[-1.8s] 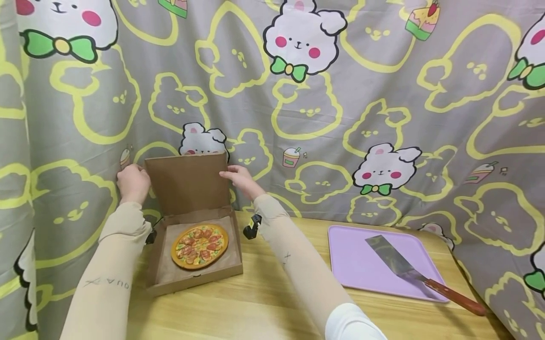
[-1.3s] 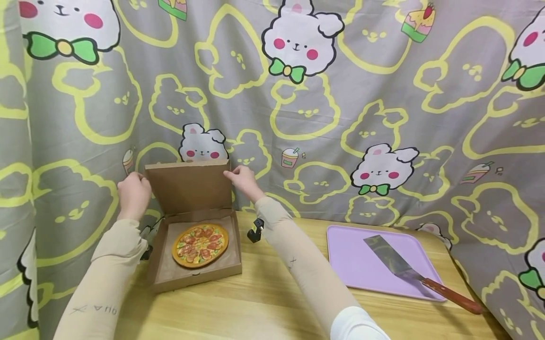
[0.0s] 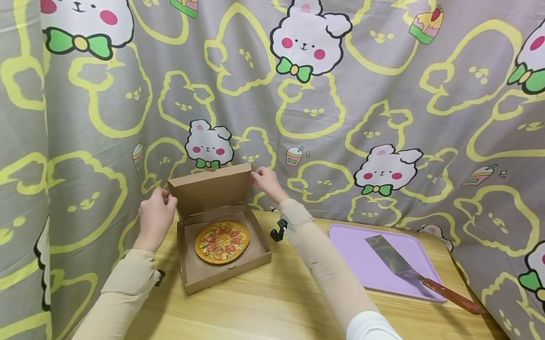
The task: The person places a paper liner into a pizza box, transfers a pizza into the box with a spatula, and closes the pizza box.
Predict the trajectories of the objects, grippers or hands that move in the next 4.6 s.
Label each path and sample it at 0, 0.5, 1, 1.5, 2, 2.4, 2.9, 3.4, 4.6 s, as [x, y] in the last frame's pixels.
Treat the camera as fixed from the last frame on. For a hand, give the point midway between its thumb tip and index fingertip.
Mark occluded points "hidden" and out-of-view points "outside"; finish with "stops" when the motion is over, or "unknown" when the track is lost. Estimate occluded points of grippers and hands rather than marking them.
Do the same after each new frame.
brown cardboard pizza box: [218, 227] [226, 227] [237, 228] [236, 232] [238, 237] stops
left hand: [167, 198] [178, 198] [189, 196] [186, 202] [190, 220] [189, 224] [193, 217] [194, 206] [199, 245]
right hand: [251, 175] [262, 177] [273, 180] [272, 188] [278, 205] [276, 212] [277, 215] [283, 208] [278, 244]

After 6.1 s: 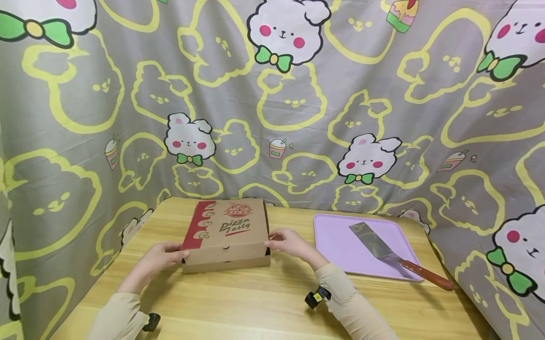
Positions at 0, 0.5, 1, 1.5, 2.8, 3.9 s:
left hand: [185, 252] [190, 252] [189, 250] [187, 237] [189, 244] unknown

